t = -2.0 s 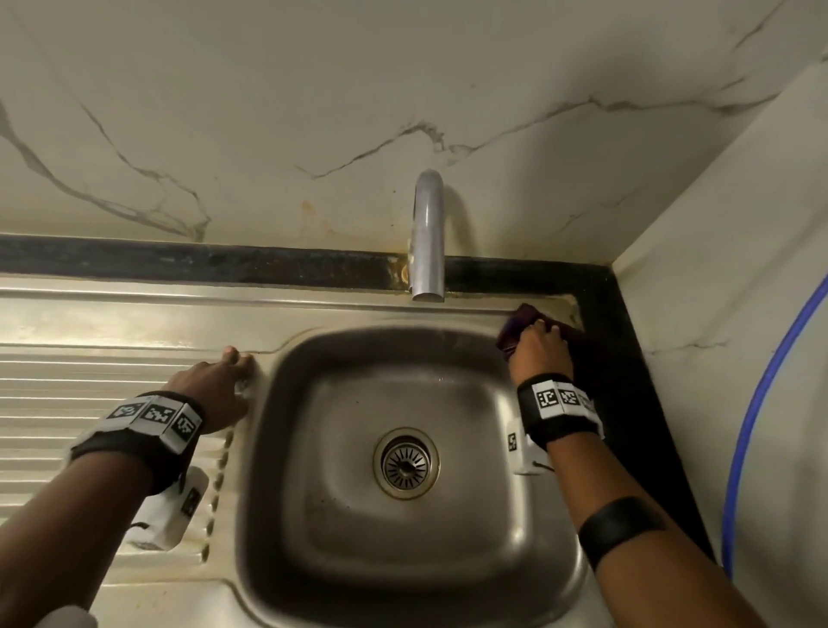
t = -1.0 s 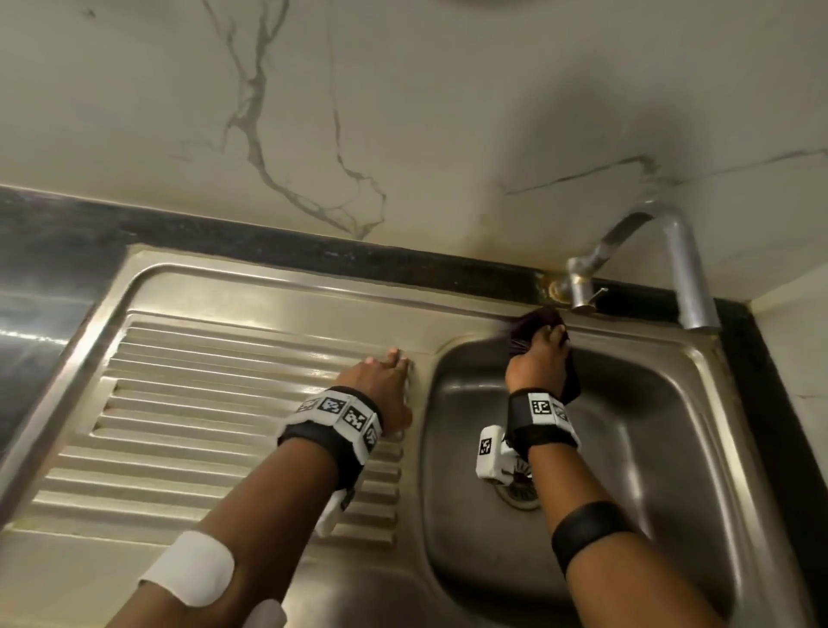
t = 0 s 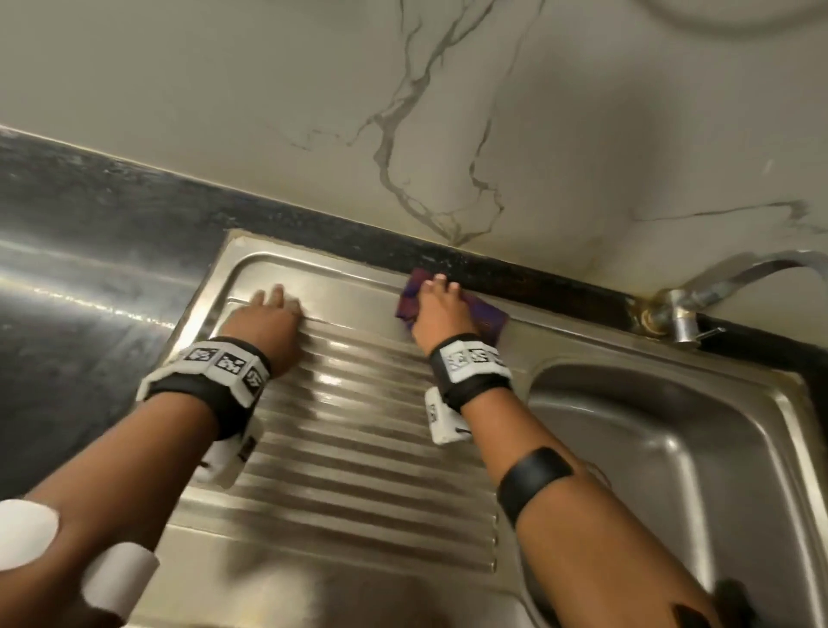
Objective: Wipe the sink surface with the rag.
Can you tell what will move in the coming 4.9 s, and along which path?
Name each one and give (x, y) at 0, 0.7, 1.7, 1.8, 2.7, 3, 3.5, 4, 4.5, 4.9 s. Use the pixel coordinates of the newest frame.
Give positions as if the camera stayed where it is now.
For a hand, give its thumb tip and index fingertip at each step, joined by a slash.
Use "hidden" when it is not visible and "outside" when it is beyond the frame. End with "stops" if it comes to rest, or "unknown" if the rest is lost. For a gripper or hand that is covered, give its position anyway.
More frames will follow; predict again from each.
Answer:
purple patterned rag: (446, 308) (371, 287) (236, 289) (215, 330) (171, 516) (173, 465) (198, 371) (260, 271) (234, 355) (190, 488)
left hand: (297, 338)/(294, 302) (175, 341)/(189, 323) (115, 397)/(129, 344) (109, 387)/(120, 345) (94, 471)/(114, 407) (111, 477)/(113, 402) (120, 461)/(114, 397) (121, 454)/(118, 395) (110, 456)/(121, 393) (112, 476)/(117, 408)
right hand: (413, 319)/(429, 284) (347, 300)/(346, 261) (227, 307)/(205, 284) (206, 353)/(177, 322) (163, 582)/(106, 570) (171, 520)/(146, 518) (203, 414)/(169, 409) (253, 278)/(234, 274) (204, 386)/(203, 382) (132, 567)/(128, 538)

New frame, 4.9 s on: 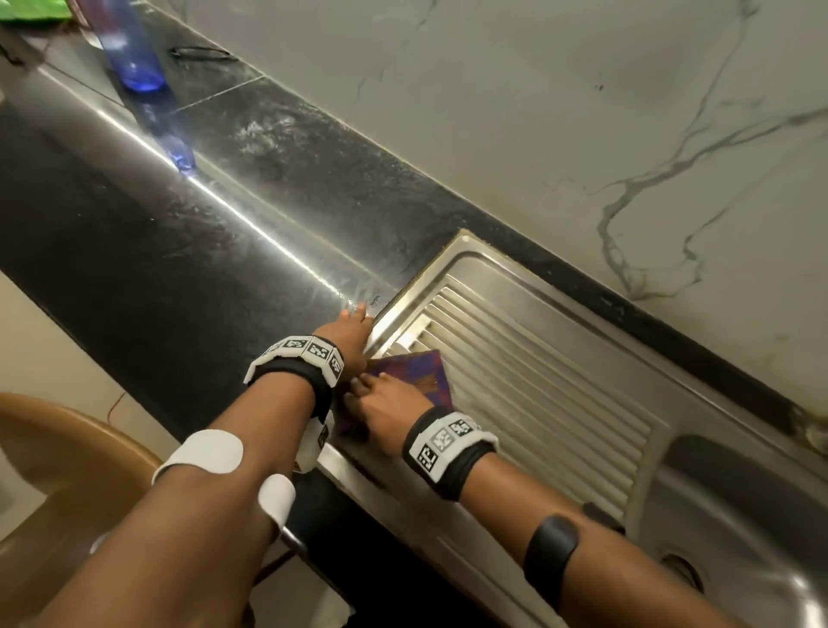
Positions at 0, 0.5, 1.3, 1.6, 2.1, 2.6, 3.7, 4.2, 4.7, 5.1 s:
purple patterned rag: (401, 388) (468, 477) (380, 427) (485, 511) (473, 505) (388, 425) outside (591, 567) (403, 400) (406, 400)
left hand: (360, 357)/(370, 316) (318, 405)/(335, 371) (312, 412)/(333, 365) (303, 412)/(335, 363) (306, 407)/(337, 362) (324, 405)/(335, 362) (315, 413)/(334, 362) (325, 396)/(339, 360) (343, 373)/(337, 350) (337, 397)/(346, 334)
right hand: (357, 421)/(350, 403) (458, 526)/(419, 510) (364, 460)/(323, 431) (482, 564)/(424, 521) (457, 582)/(406, 515) (332, 429)/(337, 388) outside/(604, 570) (564, 561)/(550, 502) (351, 396)/(363, 359) (361, 389)/(374, 356)

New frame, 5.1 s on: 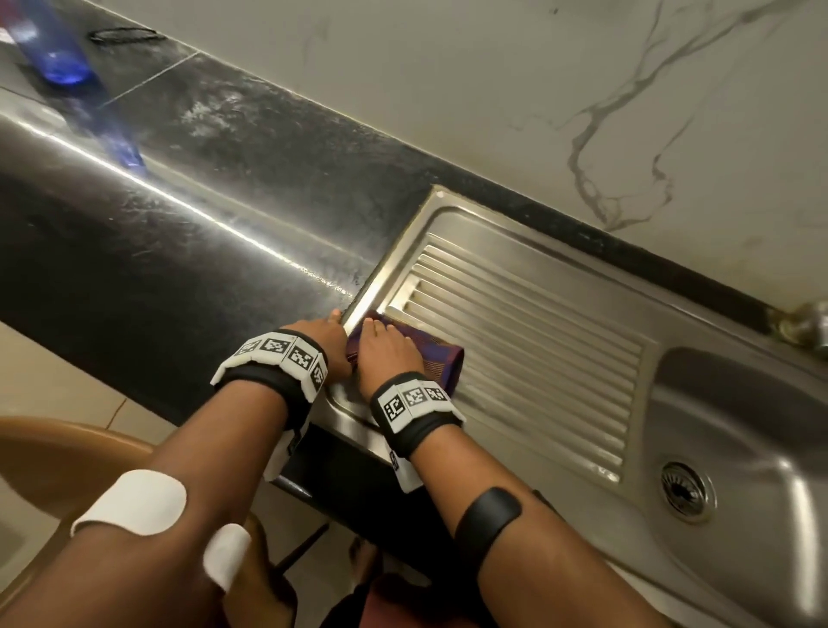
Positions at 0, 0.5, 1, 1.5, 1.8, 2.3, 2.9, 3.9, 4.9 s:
purple patterned rag: (409, 357) (540, 424) (644, 477) (599, 438) (529, 396) (417, 332) (437, 330) (436, 331) (577, 396)
left hand: (341, 364)/(339, 303) (354, 350)/(340, 335) (355, 357)/(342, 344) (358, 337)/(365, 306) (349, 314)/(363, 292) (351, 334)/(365, 297) (343, 331)/(368, 293) (350, 340)/(369, 297) (354, 326)/(364, 294)
right hand: (363, 353)/(370, 320) (506, 420)/(503, 381) (642, 489)/(634, 442) (599, 441)/(581, 397) (507, 393)/(494, 354) (378, 341)/(376, 299) (398, 341)/(401, 310) (390, 330)/(405, 301) (542, 392)/(534, 377)

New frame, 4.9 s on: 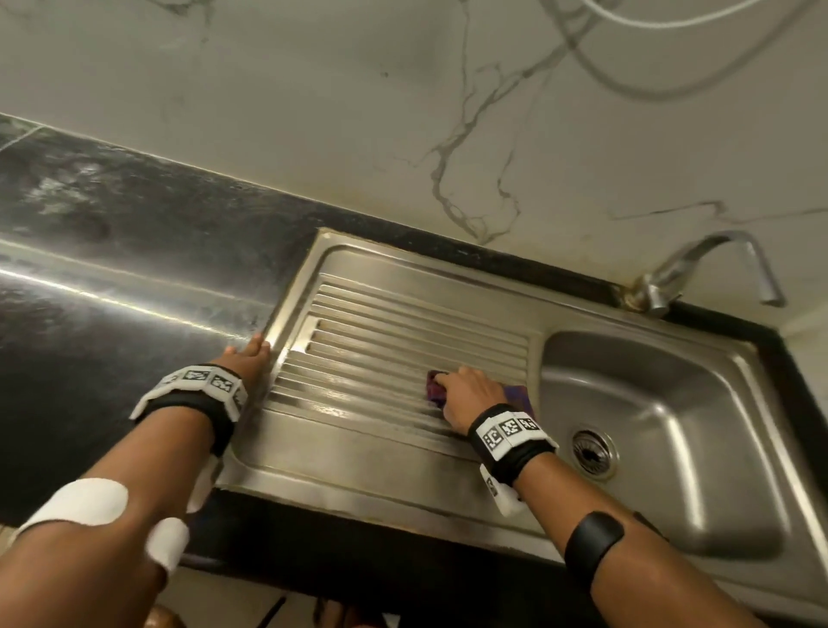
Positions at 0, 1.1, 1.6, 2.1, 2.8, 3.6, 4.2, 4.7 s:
purple patterned rag: (476, 395) (476, 393) (339, 346) (341, 346) (457, 381) (521, 378) (345, 333) (342, 331)
left hand: (257, 378)/(264, 343) (261, 351)/(272, 324) (265, 346)/(275, 322) (263, 351)/(276, 321) (263, 350)/(274, 322) (245, 364)/(278, 321) (264, 354)/(276, 324) (250, 356)/(276, 322)
right hand: (446, 399)/(439, 387) (448, 393)/(445, 361) (305, 361)/(301, 323) (304, 361)/(302, 339) (444, 390)/(423, 360) (505, 386)/(491, 357) (314, 352)/(310, 323) (312, 349)/(307, 315)

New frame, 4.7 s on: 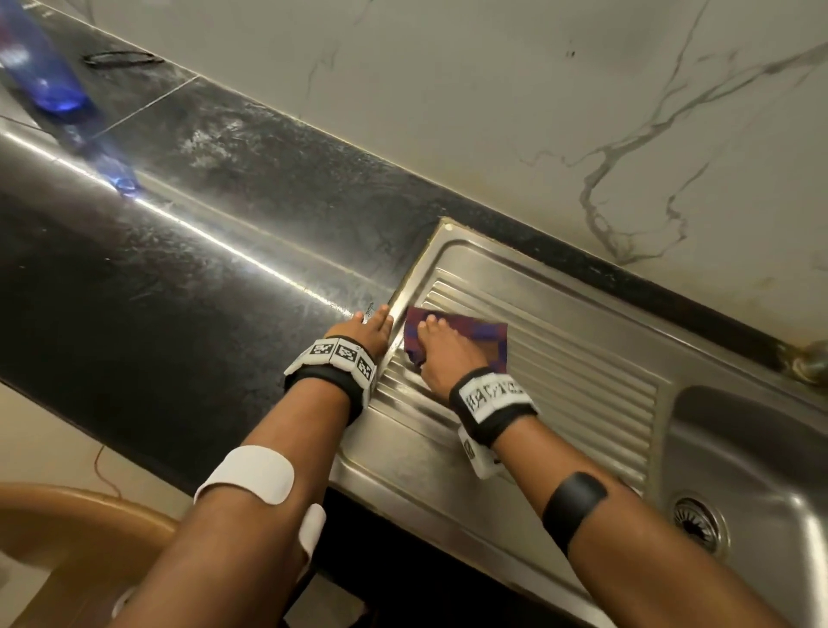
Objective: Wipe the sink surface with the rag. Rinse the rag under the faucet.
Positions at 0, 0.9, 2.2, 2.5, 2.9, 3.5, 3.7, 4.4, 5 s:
purple patterned rag: (457, 341) (449, 325) (478, 294) (456, 315) (422, 390) (540, 517) (646, 580) outside outside
left hand: (361, 348)/(389, 315) (358, 349)/(387, 315) (361, 339)/(389, 313) (358, 341)/(389, 315) (366, 346)/(387, 310) (458, 469)/(447, 447) (536, 498)/(523, 482) (789, 512)/(771, 499) outside
right hand: (423, 353)/(421, 314) (416, 337)/(414, 312) (444, 299)/(446, 273) (418, 331)/(418, 296) (382, 431)/(366, 382) (531, 565)/(486, 518) (643, 627)/(584, 572) outside outside

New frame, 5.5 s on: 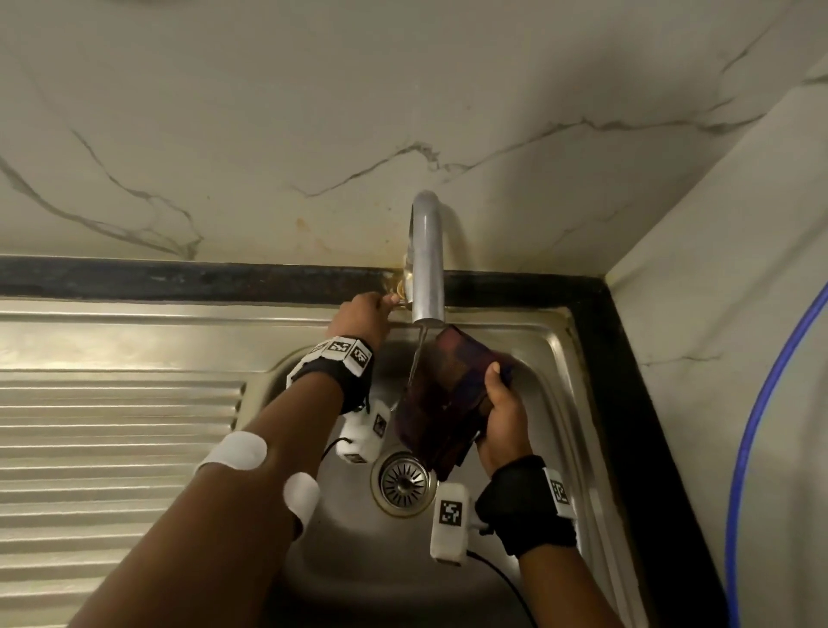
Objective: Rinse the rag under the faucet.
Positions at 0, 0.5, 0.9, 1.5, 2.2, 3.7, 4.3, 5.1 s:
purple patterned rag: (448, 399) (406, 388) (396, 369) (392, 356) (393, 358) (409, 385) (412, 376) (424, 382)
left hand: (391, 313)/(386, 313) (390, 384)/(399, 372) (389, 361)/(379, 355) (397, 334)/(402, 336) (414, 339)/(414, 340) (374, 328)/(370, 338) (389, 385)/(383, 339) (407, 354)/(382, 352)
right hand: (488, 364)/(469, 359) (432, 342)/(427, 337) (400, 372)/(409, 344) (376, 365)/(378, 341) (394, 350)/(382, 343) (406, 358)/(421, 350) (457, 339)/(451, 340) (450, 337)/(453, 347)

